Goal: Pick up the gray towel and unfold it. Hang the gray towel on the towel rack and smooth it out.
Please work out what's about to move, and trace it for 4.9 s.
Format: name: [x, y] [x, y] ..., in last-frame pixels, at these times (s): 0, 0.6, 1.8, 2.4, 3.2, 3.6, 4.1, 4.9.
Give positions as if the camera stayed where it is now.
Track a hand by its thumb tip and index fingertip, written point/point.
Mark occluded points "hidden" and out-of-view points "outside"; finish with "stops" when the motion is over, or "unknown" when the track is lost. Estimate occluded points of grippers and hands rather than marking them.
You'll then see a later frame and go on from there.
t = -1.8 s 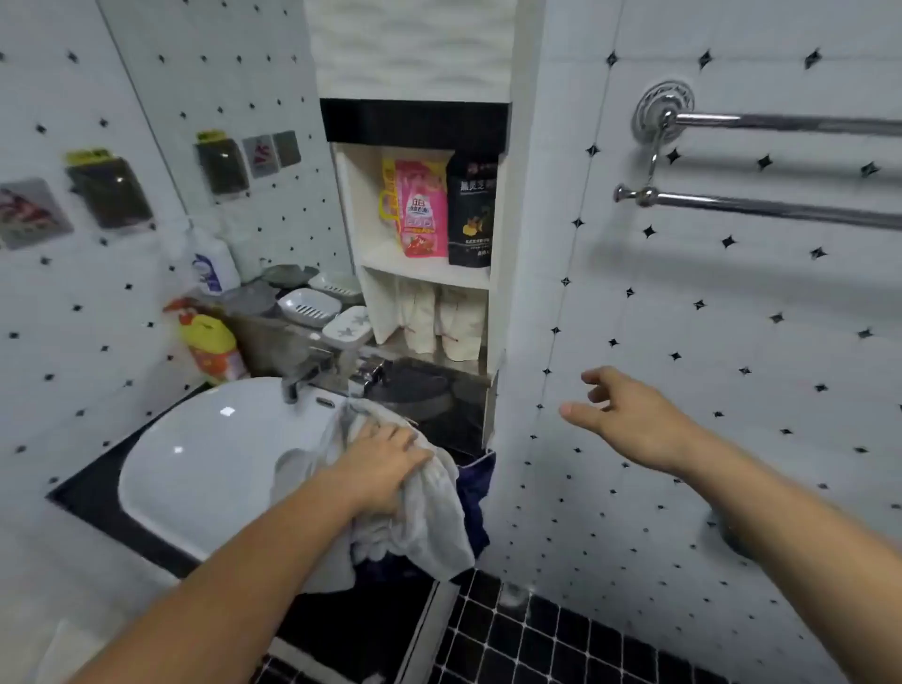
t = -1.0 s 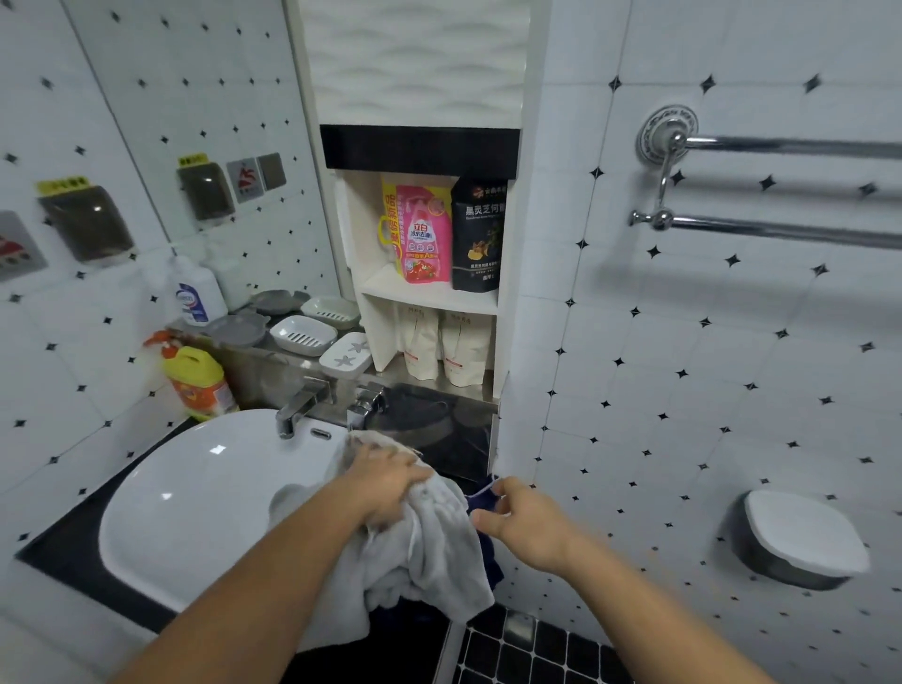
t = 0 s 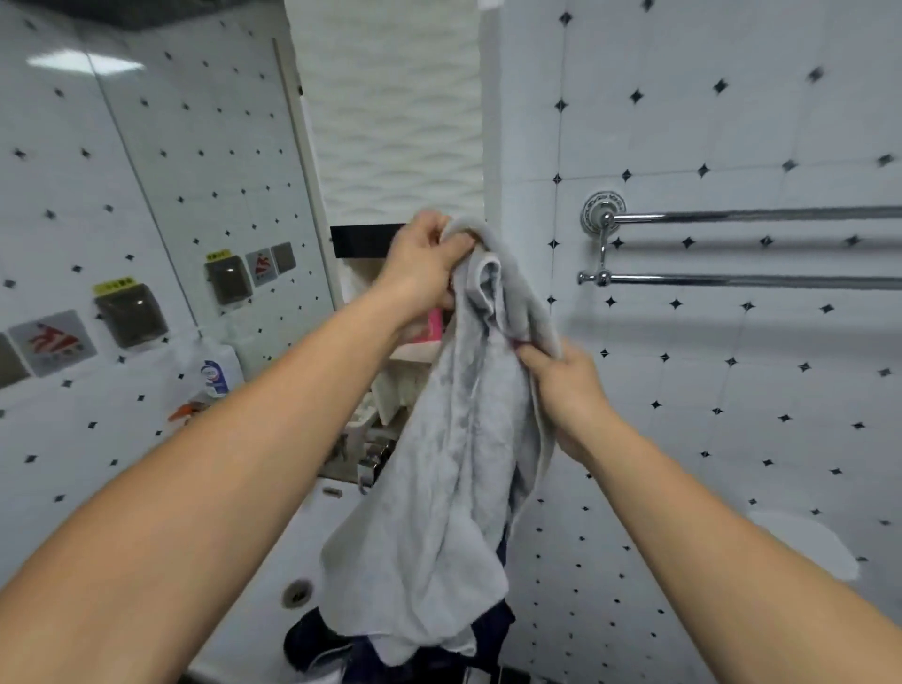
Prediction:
gray towel: [448, 465] [784, 451] [801, 509] [848, 506] [805, 470] [784, 503] [738, 443] [706, 432]
left hand: [468, 241]/[461, 243] [634, 197]/[638, 206] [762, 296]/[798, 287] [810, 302]/[878, 275] [727, 165]/[713, 204] [877, 136]/[869, 155] [816, 27]/[841, 45] [790, 36]/[798, 54]
right hand: [513, 347]/[508, 346] [860, 274]/[843, 269] outside [814, 283]/[836, 255] outside/[883, 357] [846, 403]/[857, 383] [757, 596]/[754, 534] [673, 534]/[653, 518]

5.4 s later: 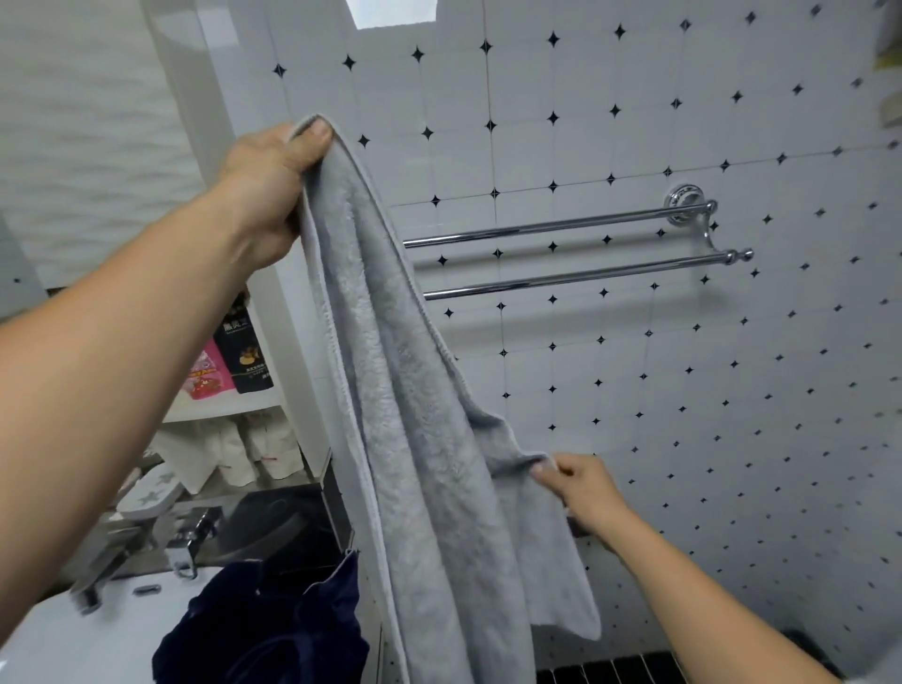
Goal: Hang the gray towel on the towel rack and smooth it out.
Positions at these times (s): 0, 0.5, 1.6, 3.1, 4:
gray towel: [440, 479] [468, 491] [491, 478] [494, 479] [483, 465]
left hand: [331, 129]/[341, 143] [473, 344]/[482, 337] [391, 312]/[391, 313] [467, 336]/[481, 280] [328, 313]/[342, 315]
right hand: [533, 470]/[552, 492] [463, 289]/[467, 297] [592, 333]/[591, 298] [467, 306]/[502, 336] [610, 329]/[637, 303]

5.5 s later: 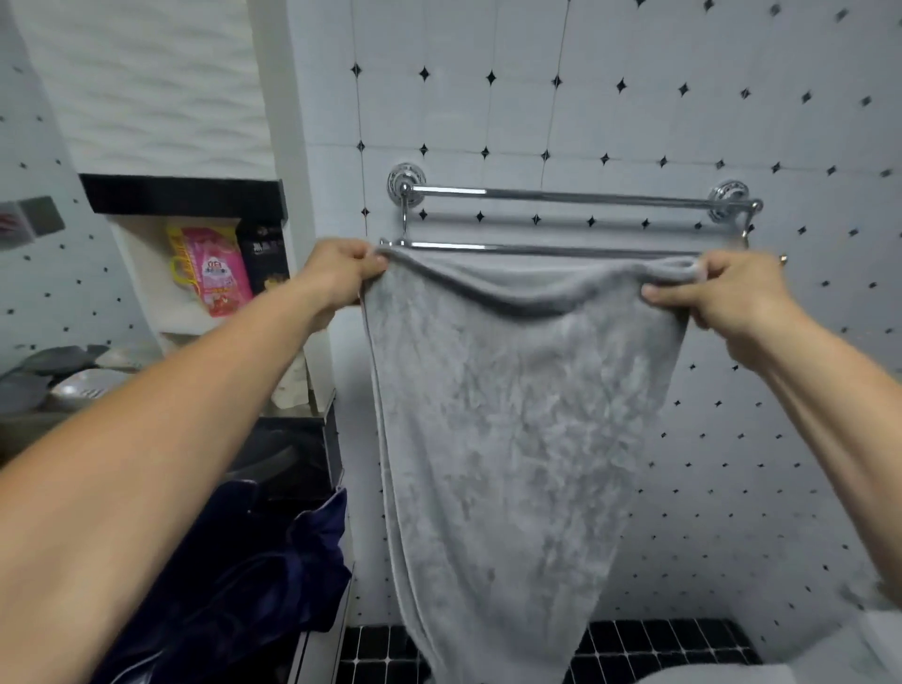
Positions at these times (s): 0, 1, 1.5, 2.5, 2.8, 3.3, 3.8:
gray towel: [507, 458] [511, 446] [533, 395] [511, 346] [546, 289] [549, 258] [549, 279]
left hand: [383, 262]/[389, 268] [401, 275]/[400, 279] [410, 250]/[413, 260] [435, 274]/[436, 276] [448, 197]/[444, 199] [487, 150]/[481, 126] [463, 180]/[477, 189]
right hand: [637, 297]/[683, 291] [654, 290]/[655, 289] [666, 275]/[666, 271] [620, 292]/[621, 290] [676, 221]/[677, 211] [611, 163]/[641, 138] [655, 217]/[636, 200]

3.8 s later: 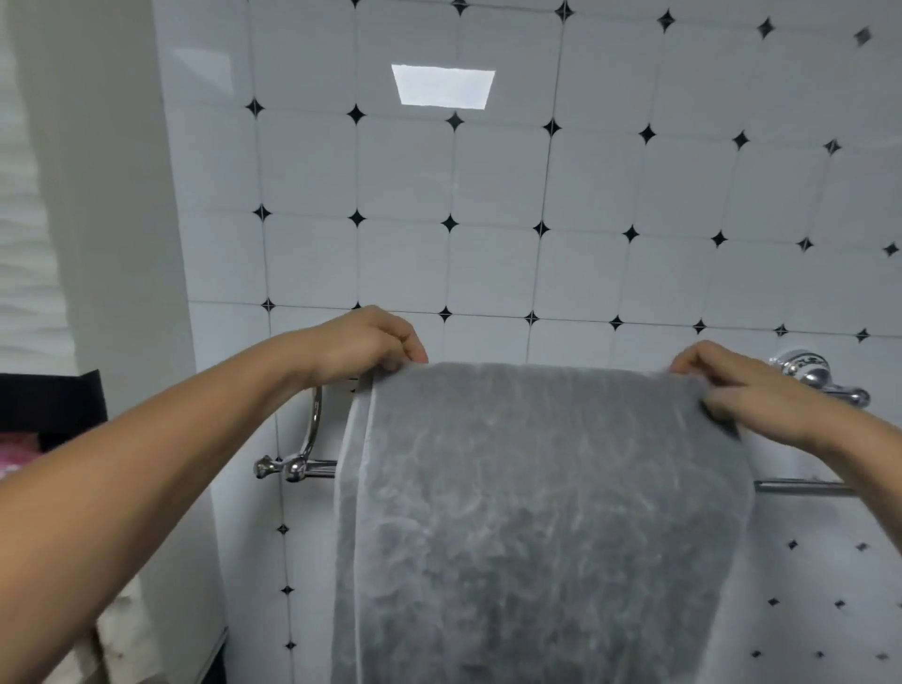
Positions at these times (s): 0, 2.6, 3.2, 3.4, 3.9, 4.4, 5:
gray towel: [543, 522] hidden [521, 579] [507, 593] [461, 606] [512, 553] [477, 471]

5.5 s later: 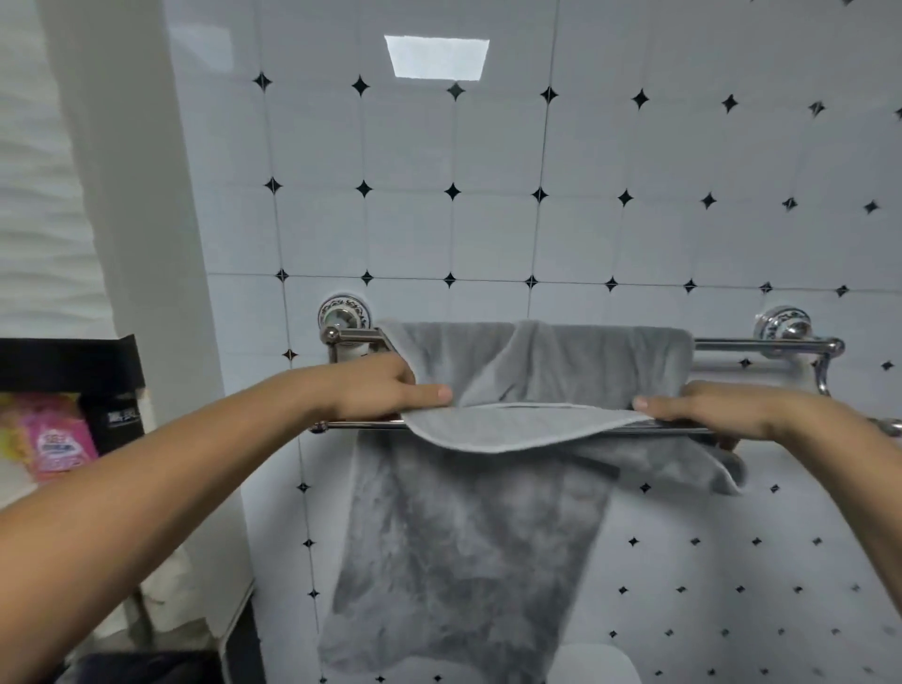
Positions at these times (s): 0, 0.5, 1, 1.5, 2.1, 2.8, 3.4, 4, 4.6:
gray towel: [500, 472] [498, 487] [520, 493] [530, 491] [523, 510] [492, 496] [551, 486] [546, 482] [539, 493]
left hand: [454, 393]/[392, 416] [405, 376]/[397, 382] [435, 538]/[379, 497] [426, 579]/[382, 558] [384, 628]/[387, 638] [349, 350]/[357, 351] [425, 306]/[415, 321] [372, 327]/[364, 326] [401, 313]/[383, 326]
right hand: [634, 407]/[666, 446] [672, 421]/[672, 427] [618, 496]/[633, 480] [628, 665]/[629, 612] outside [706, 361]/[709, 363] [703, 365]/[716, 349] [720, 328]/[747, 319] [680, 333]/[695, 351]

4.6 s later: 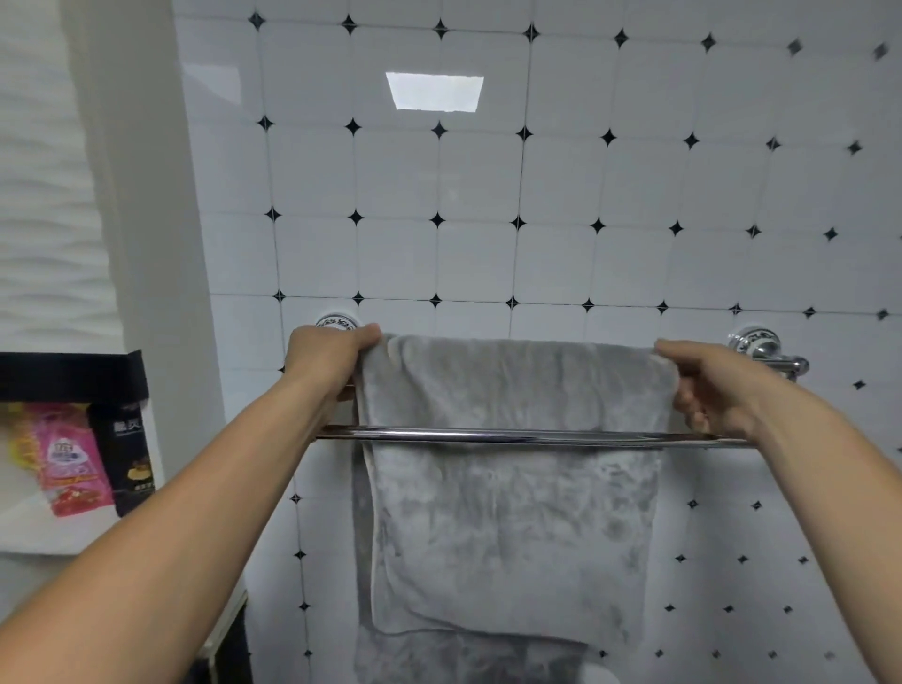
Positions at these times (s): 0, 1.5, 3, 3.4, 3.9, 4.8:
gray towel: [510, 501] [513, 494] [518, 506] [502, 508] [512, 480] [522, 503]
left hand: [386, 332]/[371, 343] [376, 407]/[347, 388] [352, 358]/[346, 356] [365, 383]/[344, 382] [318, 533]/[327, 533] outside
right hand: [648, 351]/[661, 368] [659, 410]/[671, 415] [667, 357]/[689, 354] [641, 375]/[691, 367] [736, 496]/[733, 503] outside

